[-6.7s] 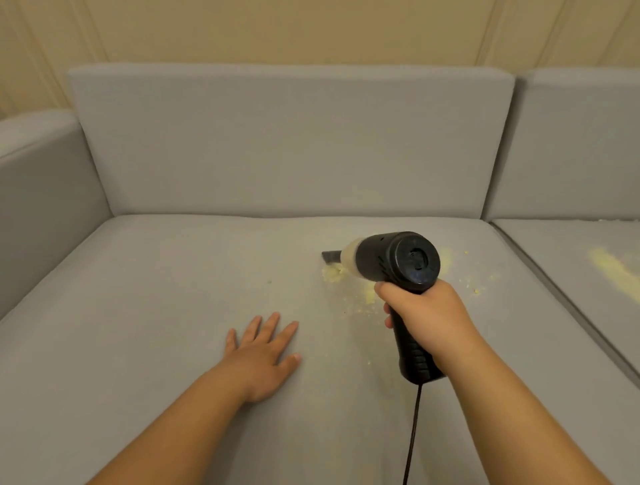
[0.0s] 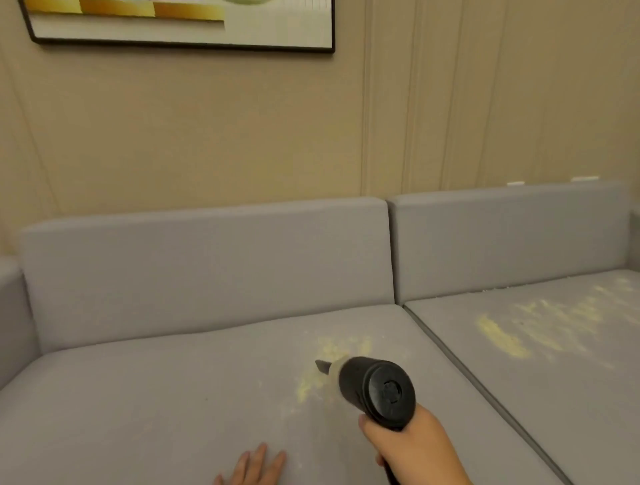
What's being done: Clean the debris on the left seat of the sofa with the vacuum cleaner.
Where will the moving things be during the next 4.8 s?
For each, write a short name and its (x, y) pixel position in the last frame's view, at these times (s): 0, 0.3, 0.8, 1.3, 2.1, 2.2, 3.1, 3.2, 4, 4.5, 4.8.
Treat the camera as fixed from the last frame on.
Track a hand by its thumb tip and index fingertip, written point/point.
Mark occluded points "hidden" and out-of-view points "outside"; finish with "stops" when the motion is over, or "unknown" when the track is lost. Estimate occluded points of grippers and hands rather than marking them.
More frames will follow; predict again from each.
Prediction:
black corded handheld vacuum cleaner: hidden (376, 363) (362, 349) (359, 355) (352, 346) (353, 349) (350, 351) (349, 351) (340, 375) (370, 407) (372, 415)

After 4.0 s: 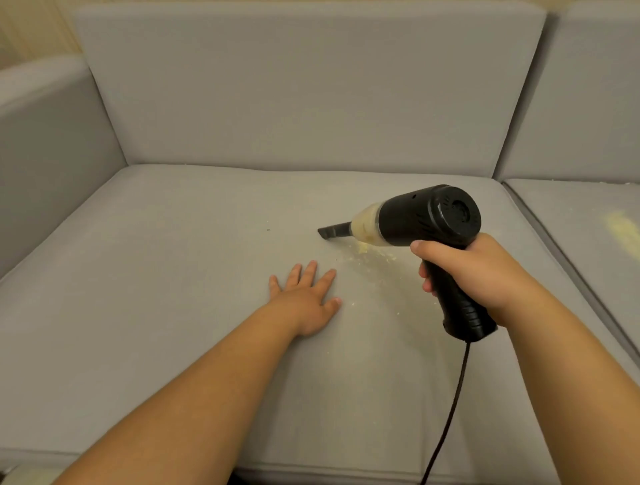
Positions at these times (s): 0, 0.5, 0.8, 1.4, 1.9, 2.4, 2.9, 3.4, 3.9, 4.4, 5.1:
black corded handheld vacuum cleaner: (428, 226) (469, 264) (469, 274) (496, 252) (493, 239) (493, 235) (473, 232) (473, 222) (462, 227) (501, 220) (483, 221)
left hand: (338, 296)/(331, 267) (320, 312)/(308, 278) (326, 321)/(316, 286) (358, 310)/(351, 278) (357, 299)/(352, 270) stops
right hand: (413, 249)/(417, 257) (454, 295)/(463, 302) (454, 306)/(466, 317) (479, 278)/(489, 294) (475, 266)/(484, 279) (473, 256)/(478, 266) (454, 252)/(460, 262) (452, 237)/(457, 242) (442, 246)/(447, 251) (476, 236)/(481, 237) (456, 232)/(464, 239)

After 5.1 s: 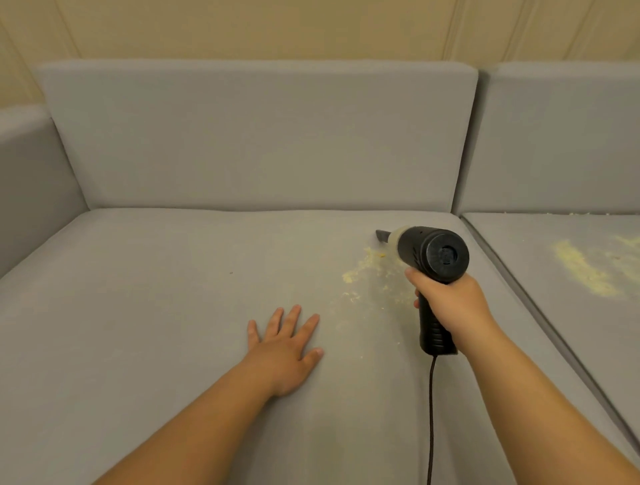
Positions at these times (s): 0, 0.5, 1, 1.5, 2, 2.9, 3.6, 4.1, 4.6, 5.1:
black corded handheld vacuum cleaner: (432, 260) (454, 253) (485, 253) (490, 259) (484, 264) (448, 264) (439, 264) (453, 261) (448, 267) (470, 265)
right hand: (408, 272)/(417, 278) (428, 264)/(434, 268) (454, 259)/(463, 263) (461, 269)/(468, 273) (457, 277)/(463, 279) (424, 282)/(429, 286) (417, 284)/(422, 282) (428, 280)/(434, 279) (426, 286)/(431, 284) (447, 283)/(455, 283)

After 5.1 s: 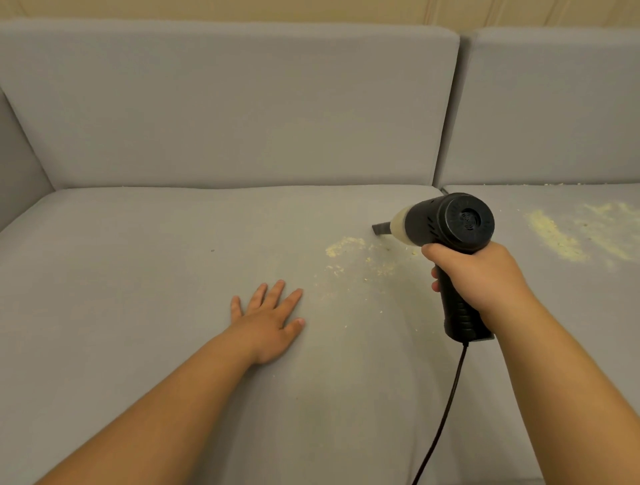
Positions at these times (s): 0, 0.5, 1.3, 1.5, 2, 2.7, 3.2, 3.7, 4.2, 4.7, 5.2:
black corded handheld vacuum cleaner: (448, 230) (463, 230) (466, 251) (482, 267) (474, 265) (515, 274) (527, 269) (509, 262) (508, 271) (508, 281) (491, 284)
left hand: (301, 316)/(300, 287) (302, 316)/(300, 287) (308, 326)/(306, 294) (322, 330)/(319, 297) (326, 333)/(322, 299) (324, 339)/(320, 305) stops
right hand: (427, 249)/(434, 248) (436, 244)/(444, 249) (442, 271)/(448, 277) (452, 284)/(460, 290) (442, 282)/(452, 287) (481, 289)/(488, 295) (492, 278)/(498, 284) (477, 272)/(483, 275) (479, 288)/(485, 285) (482, 303)/(489, 302) (462, 306)/(470, 308)

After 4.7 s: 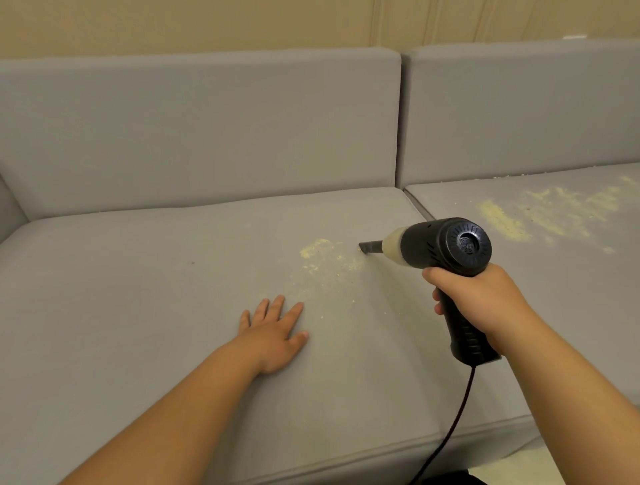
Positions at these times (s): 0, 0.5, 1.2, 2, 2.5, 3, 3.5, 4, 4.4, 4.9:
black corded handheld vacuum cleaner: (444, 254) (431, 258) (394, 256) (391, 256) (389, 265) (389, 283) (367, 313) (372, 356) (360, 373) (330, 362)
left hand: (305, 329)/(300, 300) (304, 330)/(299, 300) (304, 330)/(299, 300) (303, 330)/(297, 300) (303, 329)/(297, 299) (292, 333)/(286, 301) (256, 373)/(252, 333) (259, 405)/(258, 360) (252, 404)/(249, 358) (249, 404)/(246, 361)
right hand: (426, 275)/(432, 274) (410, 279)/(417, 281) (378, 277)/(384, 283) (373, 276)/(380, 285) (371, 288)/(380, 296) (373, 306)/(381, 314) (349, 344)/(360, 350) (344, 389)/(359, 394) (336, 412)/(351, 422) (308, 387)/(323, 399)

